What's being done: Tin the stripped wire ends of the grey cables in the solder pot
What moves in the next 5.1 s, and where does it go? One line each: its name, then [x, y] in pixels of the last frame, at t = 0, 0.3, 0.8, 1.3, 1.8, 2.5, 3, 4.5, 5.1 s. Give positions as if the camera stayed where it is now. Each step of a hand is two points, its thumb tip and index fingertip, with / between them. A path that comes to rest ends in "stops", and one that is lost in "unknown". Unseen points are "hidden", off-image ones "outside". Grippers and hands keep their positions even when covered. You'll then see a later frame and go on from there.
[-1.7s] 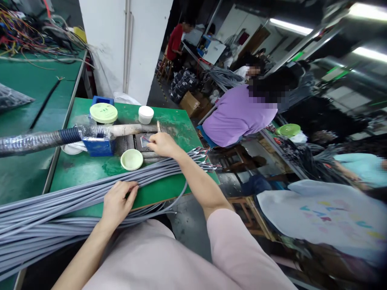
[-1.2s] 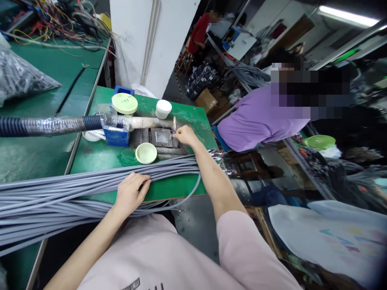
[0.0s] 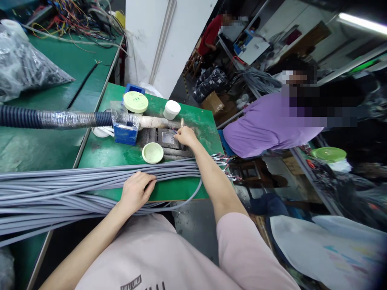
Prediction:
grey cable with stripped wire ends: [196, 193] [197, 192] [194, 217] [172, 179] [175, 180] [172, 219] [173, 225] [218, 190] [207, 185]
left hand: [155, 181]/[156, 180] [154, 181]/[157, 180] [161, 178]/[159, 167] [155, 173]/[155, 172] [169, 177]/[174, 180] [169, 193]/[171, 198] [174, 202]/[174, 200] [148, 188]/[152, 184] [143, 184]/[147, 180]
right hand: [176, 136]/[177, 139] [177, 135]/[179, 139] [166, 166]/[174, 174] [167, 179]/[162, 175] [175, 185]/[168, 171] [191, 163]/[188, 164] [179, 167]/[178, 171] [182, 147]/[175, 148] [160, 142]/[157, 147]

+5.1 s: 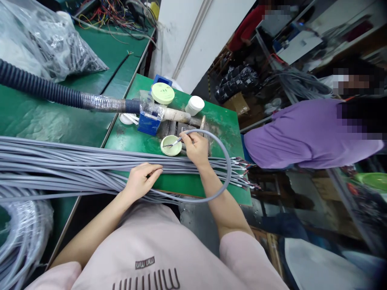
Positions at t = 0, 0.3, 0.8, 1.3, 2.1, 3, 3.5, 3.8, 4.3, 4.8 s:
grey cable with stripped wire ends: [226, 184] [232, 184] [228, 168] [224, 166] [196, 222] [196, 218] [198, 219] [198, 217] [196, 215] [201, 206]
left hand: [161, 171]/[165, 168] [161, 171]/[164, 168] [161, 170]/[163, 167] [161, 169]/[163, 166] [175, 174]/[173, 175] [176, 178]/[173, 180] [177, 176]/[172, 178] [177, 175]/[173, 175] [175, 175]/[172, 176] [185, 178]/[184, 175]
right hand: [183, 134]/[178, 138] [188, 132]/[184, 135] [210, 121]/[205, 126] [206, 121]/[202, 127] [183, 203]/[179, 198] [177, 184]/[180, 187] [177, 182]/[179, 187] [176, 181]/[178, 187] [176, 178]/[179, 182] [184, 166]/[186, 170]

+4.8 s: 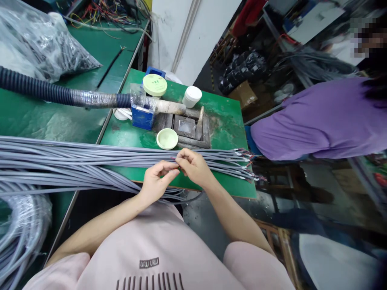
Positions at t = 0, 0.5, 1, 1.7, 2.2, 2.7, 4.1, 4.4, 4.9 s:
grey cable with stripped wire ends: [195, 197] [214, 187] [211, 183] [188, 196] [184, 202] [183, 202] [224, 222] [187, 202] hidden
left hand: [178, 170]/[178, 167] [173, 171]/[175, 166] [172, 171]/[174, 167] [177, 167]/[174, 160] [171, 165]/[167, 169] [172, 165]/[167, 168] [178, 173]/[180, 169] [183, 172]/[183, 169] [188, 190]/[188, 189]
right hand: [177, 158]/[180, 163] [196, 129]/[199, 132] [191, 128]/[192, 130] [177, 151]/[178, 156] [172, 169]/[173, 170] [175, 165]/[176, 171] [238, 190]/[235, 193] [219, 200]/[215, 198] [271, 176]/[261, 169]

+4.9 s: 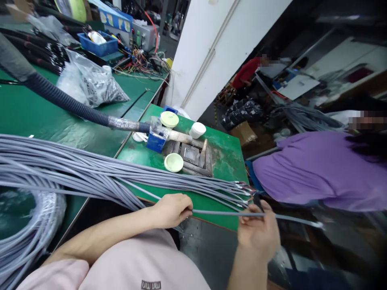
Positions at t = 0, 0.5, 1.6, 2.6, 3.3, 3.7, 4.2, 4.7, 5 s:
grey cable with stripped wire ends: [213, 213] [190, 211] [188, 205] [198, 234] [197, 234] [197, 233] [199, 234] [201, 225] [203, 210]
left hand: [190, 212]/[190, 212] [189, 193]/[188, 194] [178, 181]/[173, 180] [186, 188]/[179, 187] [184, 188]/[180, 185] [184, 187]/[178, 183] [182, 186]/[180, 187] [183, 185]/[180, 187] [170, 177]/[169, 174]
right hand: [266, 209]/[258, 201] [189, 215]/[181, 211] [186, 210]/[181, 206] [188, 201]/[181, 207] [187, 201]/[181, 207] [188, 199]/[181, 204] [188, 193]/[181, 197] [184, 183]/[185, 191] [183, 167]/[186, 175]

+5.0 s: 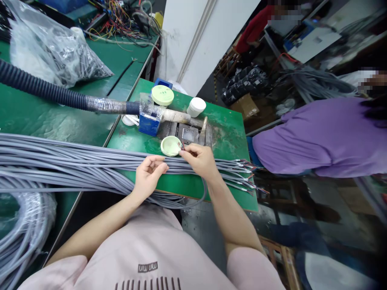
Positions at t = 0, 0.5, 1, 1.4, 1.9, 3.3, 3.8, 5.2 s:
grey cable with stripped wire ends: [203, 196] [202, 191] [213, 187] [209, 183] [210, 182] [195, 214] [191, 217] [181, 211]
left hand: [166, 164]/[164, 161] [160, 169]/[163, 167] [157, 168]/[160, 167] [157, 168]/[161, 167] [157, 167]/[160, 167] [181, 174]/[178, 171] [188, 190]/[192, 198] [164, 170]/[169, 171]
right hand: [180, 152]/[184, 159] [175, 144]/[175, 148] [198, 134]/[198, 137] [197, 133]/[197, 134] [197, 133]/[197, 133] [185, 174]/[182, 156] [188, 177]/[182, 174] [173, 187]/[164, 183]

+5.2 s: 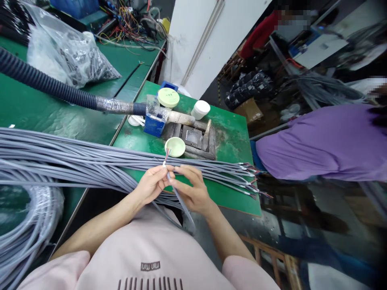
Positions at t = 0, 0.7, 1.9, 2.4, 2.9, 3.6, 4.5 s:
grey cable with stripped wire ends: [185, 209] [225, 194] [227, 170] [229, 174] [207, 205] [201, 203] [196, 199]
left hand: [169, 169]/[174, 171] [157, 172]/[162, 169] [154, 171]/[160, 166] [156, 169]/[161, 165] [185, 178]/[188, 179] [184, 183]/[181, 184] [182, 177]/[176, 183]
right hand: [177, 186]/[168, 182] [193, 142]/[188, 140] [214, 129]/[209, 130] [215, 132]/[211, 131] [198, 186]/[191, 176] [186, 199]/[186, 205] [187, 193]/[183, 198]

